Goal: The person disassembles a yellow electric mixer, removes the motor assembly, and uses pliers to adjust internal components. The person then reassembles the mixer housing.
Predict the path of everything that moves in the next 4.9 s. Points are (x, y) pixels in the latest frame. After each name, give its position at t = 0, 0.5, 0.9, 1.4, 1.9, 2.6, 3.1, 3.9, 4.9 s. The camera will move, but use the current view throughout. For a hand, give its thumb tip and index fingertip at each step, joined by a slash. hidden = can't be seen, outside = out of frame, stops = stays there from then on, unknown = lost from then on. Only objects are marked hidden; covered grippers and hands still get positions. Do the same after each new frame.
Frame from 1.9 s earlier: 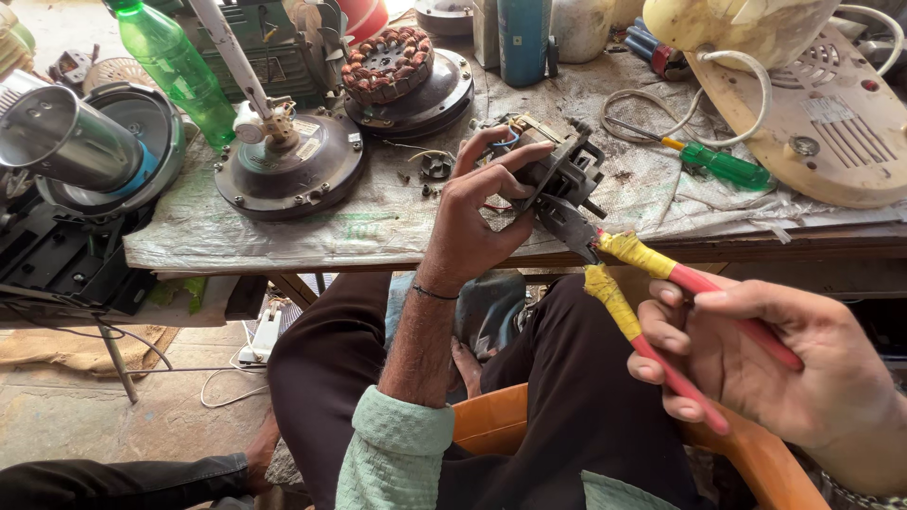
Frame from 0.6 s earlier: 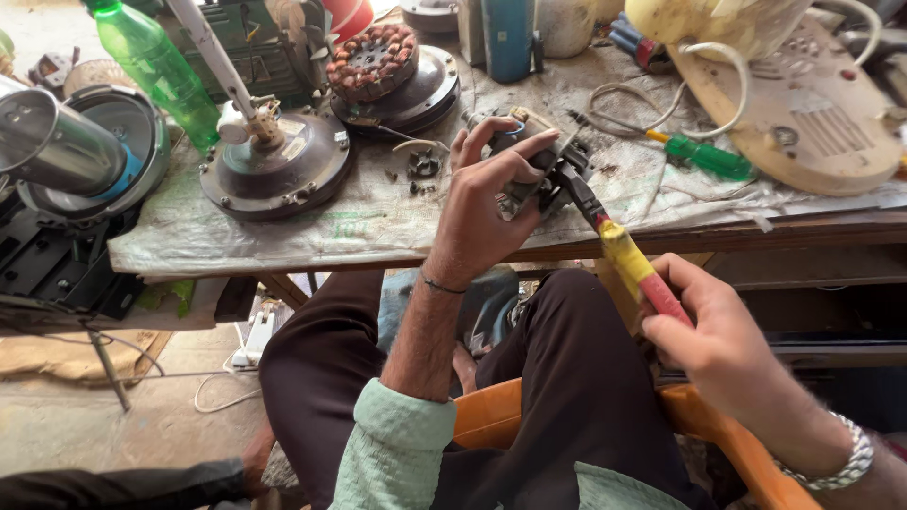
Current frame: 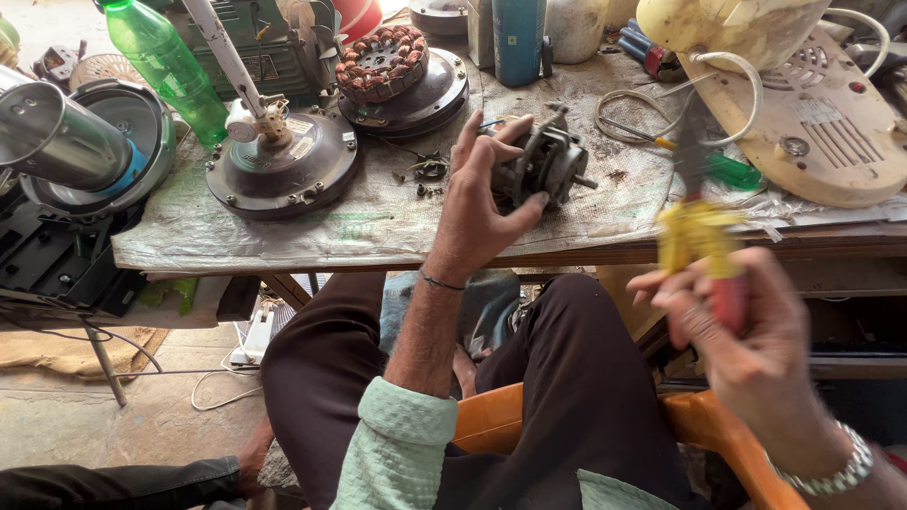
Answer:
small metal electric motor assembly: (539, 166) (537, 163) (538, 162) (537, 159) (549, 134) (549, 129) (553, 126) (545, 129) (549, 137)
pliers with red and yellow handles: (697, 234) (770, 86) (680, 117) (656, 178) (683, 161) (664, 122) (667, 107) (653, 115) (649, 137)
left hand: (536, 201)/(518, 162) (535, 190)/(510, 163) (537, 191)/(512, 160) (555, 211)/(525, 136) (546, 178)/(551, 70) (553, 161)/(557, 57) (553, 162)/(559, 56) (574, 139)/(555, 83) (576, 146)/(555, 98)
right hand: (672, 297)/(691, 287) (716, 94)/(704, 95) (639, 146)/(633, 153) (647, 214)/(663, 209) (705, 224)/(718, 182) (698, 182)/(694, 136) (699, 159)/(701, 109) (746, 166)/(703, 129) (722, 160)/(709, 140)

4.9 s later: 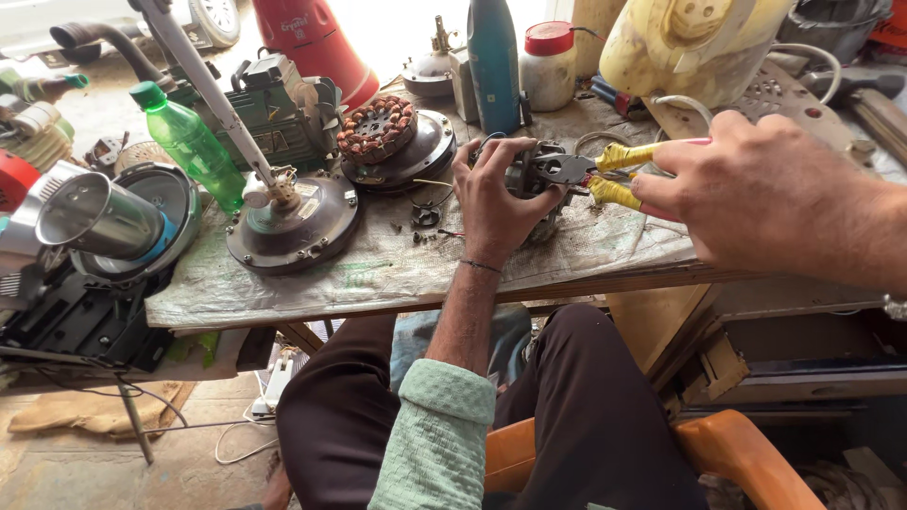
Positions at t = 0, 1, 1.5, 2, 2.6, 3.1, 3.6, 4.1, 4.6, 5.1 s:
pliers with red and yellow handles: (621, 174) (622, 180) (625, 186) (624, 186) (615, 193) (621, 187) (624, 177) (627, 174) (621, 175) (624, 181)
left hand: (558, 186)/(533, 146) (577, 202)/(537, 147) (579, 201)/(538, 145) (577, 201)/(537, 146) (572, 200)/(535, 148) (573, 201)/(533, 149) (577, 196)/(536, 146) (580, 194)/(540, 145) (573, 196)/(536, 147) (571, 197)/(538, 147)
right hand: (689, 190)/(676, 173) (703, 218)/(654, 182) (698, 231)/(643, 200) (699, 234)/(643, 204) (700, 239)/(654, 204) (711, 234)/(660, 206) (692, 214)/(662, 199) (690, 210)/(664, 200) (672, 179)/(674, 160) (688, 195)/(688, 176)

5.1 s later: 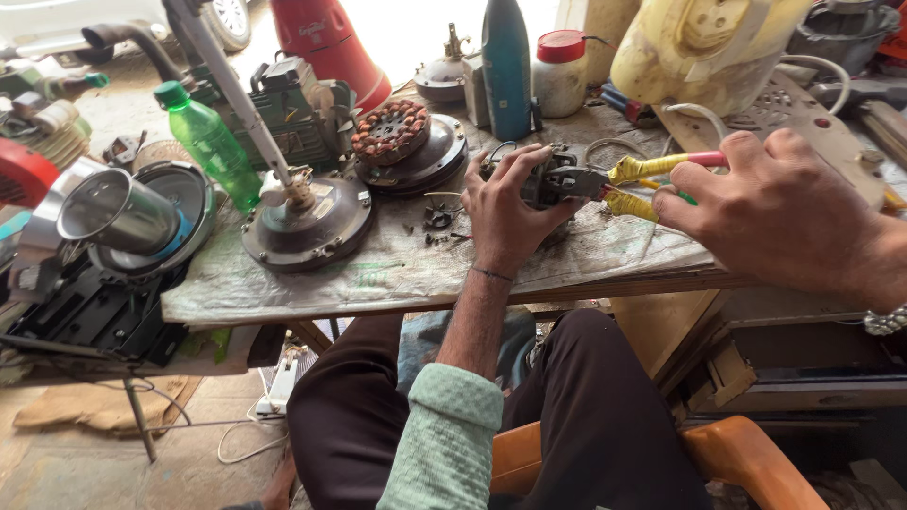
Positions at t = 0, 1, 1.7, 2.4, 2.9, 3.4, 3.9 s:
pliers with red and yellow handles: (635, 187) (633, 191) (636, 189) (633, 185) (638, 182) (641, 159) (596, 139)
left hand: (581, 202)/(549, 153) (578, 205)/(544, 153) (580, 206)/(545, 155) (552, 235)/(545, 149) stops
right hand: (699, 202)/(698, 183) (686, 198)/(711, 178) (704, 219)/(692, 203) (715, 228)/(680, 200) (718, 218)/(676, 196) (650, 213)/(673, 205) (562, 200)/(584, 173)

